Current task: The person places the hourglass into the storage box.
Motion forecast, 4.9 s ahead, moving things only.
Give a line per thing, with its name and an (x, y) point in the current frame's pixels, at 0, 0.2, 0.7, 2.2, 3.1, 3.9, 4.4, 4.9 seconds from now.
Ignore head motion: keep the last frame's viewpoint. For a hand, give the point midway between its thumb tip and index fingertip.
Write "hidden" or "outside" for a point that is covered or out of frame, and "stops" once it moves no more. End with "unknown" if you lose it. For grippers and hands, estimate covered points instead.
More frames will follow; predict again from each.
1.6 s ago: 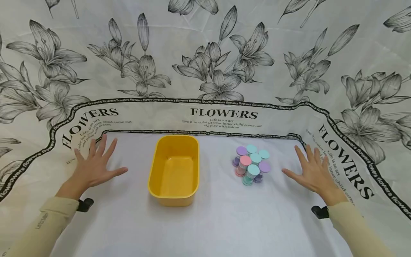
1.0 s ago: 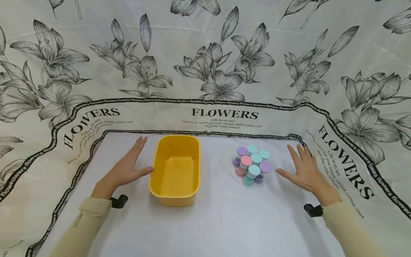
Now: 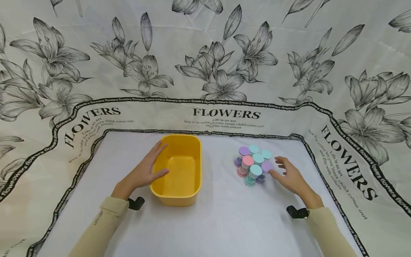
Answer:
purple hourglass: (265, 171) (264, 171) (264, 173) (222, 134) (180, 150) (175, 157) stops
right hand: (277, 162) (273, 166) (271, 169) (229, 129) (185, 147) (180, 153) (179, 153) (182, 147)

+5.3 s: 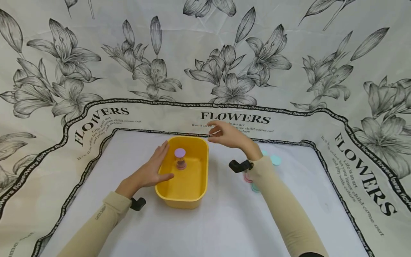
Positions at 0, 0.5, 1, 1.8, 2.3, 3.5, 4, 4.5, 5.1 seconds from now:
teal hourglass: (275, 162) (275, 162) (275, 162) (274, 162) (278, 159) (249, 134) (212, 136) (196, 142) (191, 153)
right hand: (214, 132) (262, 141) (281, 154) (279, 160) (286, 153) (257, 128) (219, 133) (201, 137) (198, 149)

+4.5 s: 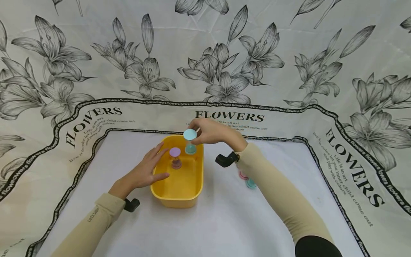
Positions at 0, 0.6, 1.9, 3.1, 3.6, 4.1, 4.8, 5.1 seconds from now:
teal hourglass: (190, 141) (186, 152) (186, 158) stops
right hand: (196, 137) (193, 148) (193, 153) (197, 139) (231, 141) (266, 156) (269, 173) (267, 173)

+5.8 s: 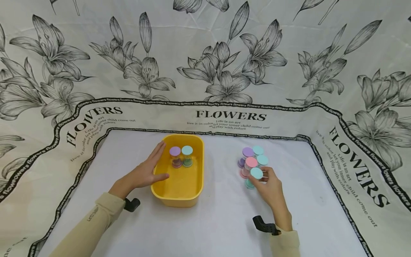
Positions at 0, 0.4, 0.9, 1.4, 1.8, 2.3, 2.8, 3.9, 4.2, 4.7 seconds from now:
teal hourglass: (253, 178) (252, 179) (238, 172) (219, 158) (201, 152) (185, 155) (179, 160) (174, 169) (174, 168) (174, 166)
right hand: (260, 172) (259, 173) (244, 167) (223, 154) (205, 147) (189, 152) (182, 158) (180, 166) (180, 165) (179, 162)

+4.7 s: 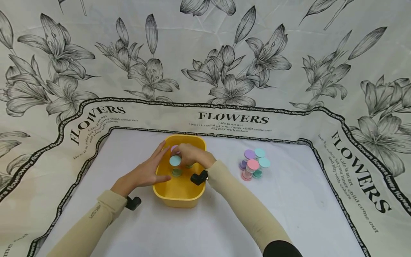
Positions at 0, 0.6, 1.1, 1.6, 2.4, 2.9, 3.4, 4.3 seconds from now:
teal hourglass: (261, 168) (261, 168) (261, 168) (261, 168) (261, 168) (263, 171) (272, 168) (264, 153)
right hand: (181, 162) (190, 153) (234, 150) (272, 155) (270, 162) (269, 163) (278, 159) (266, 141)

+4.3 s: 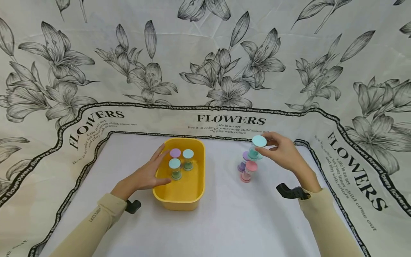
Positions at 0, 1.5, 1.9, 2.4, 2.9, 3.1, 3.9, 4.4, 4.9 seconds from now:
teal hourglass: (256, 148) (200, 146) (192, 151) (186, 159) (186, 167) stops
right hand: (263, 142) (206, 142) (197, 148) (192, 156) (192, 165) stops

